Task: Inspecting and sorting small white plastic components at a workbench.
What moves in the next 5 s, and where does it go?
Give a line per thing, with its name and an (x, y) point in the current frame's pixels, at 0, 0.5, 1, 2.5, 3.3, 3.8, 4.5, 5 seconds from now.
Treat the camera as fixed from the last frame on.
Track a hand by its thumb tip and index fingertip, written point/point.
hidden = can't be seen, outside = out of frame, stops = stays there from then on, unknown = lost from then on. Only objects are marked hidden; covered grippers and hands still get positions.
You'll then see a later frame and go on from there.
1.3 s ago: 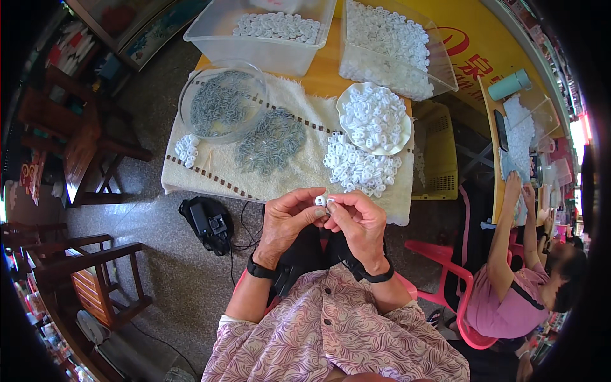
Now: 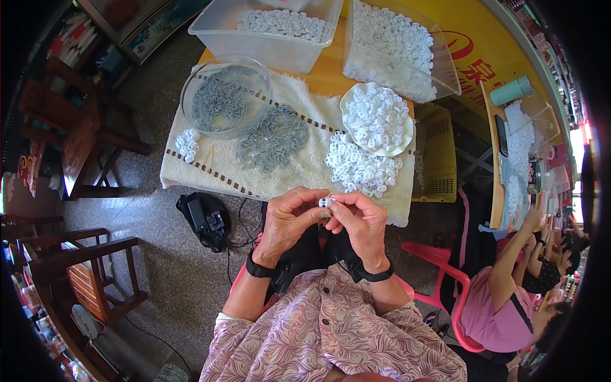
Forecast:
small white plastic component: (325, 202) (325, 204) (328, 208) (313, 181) hidden hidden hidden hidden
clear round bowl of metal springs: (226, 96) (226, 96) (226, 96) (226, 96) (226, 96) (226, 96) (220, 96) (212, 112)
left hand: (326, 213)/(327, 193) (326, 214)/(328, 195) (327, 217)/(331, 200) (313, 185)/(316, 172) (284, 44)/(280, 43) (253, 100)/(248, 92) (228, 130)/(230, 122) (219, 156)/(219, 146)
right hand: (334, 204)/(331, 200) (334, 205)/(330, 201) (339, 208)/(334, 207) (341, 198)/(337, 198) (358, 203)/(354, 204) (356, 204)/(353, 204) (350, 202)/(348, 202) (348, 204)/(347, 203)

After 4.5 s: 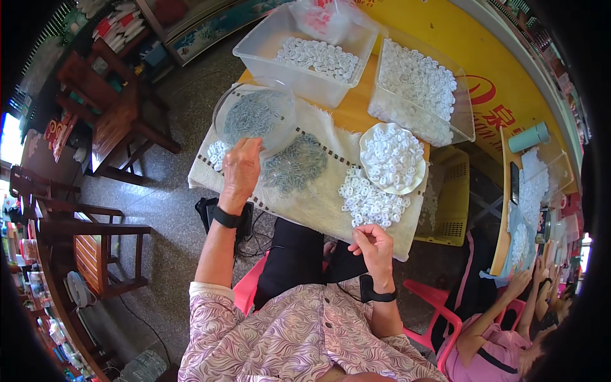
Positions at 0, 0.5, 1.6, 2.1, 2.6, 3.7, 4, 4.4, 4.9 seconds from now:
clear round bowl of metal springs: (254, 117) (245, 129) stops
translucent plastic bin with a thin layer of white parts: (308, 55) (308, 55) (304, 52) (302, 61) stops
small white plastic component: hidden hidden hidden hidden hidden (364, 221) (360, 222) (336, 228) (336, 225)
left hand: (257, 149)/(260, 142) (245, 170)/(247, 161) (294, 62)/(291, 57) (286, 91)/(284, 82) (304, 175)/(304, 167) (340, 239)/(340, 233) (338, 234)/(340, 229) (331, 230)/(334, 224) (329, 227)/(333, 224)
right hand: (356, 231)/(355, 231) (354, 233)/(353, 232) (353, 232)/(351, 233) (351, 233)/(351, 233) (370, 240)/(369, 239) (366, 226)/(369, 221) (361, 225)/(359, 223) (340, 229)/(339, 227) (339, 229)/(337, 223)

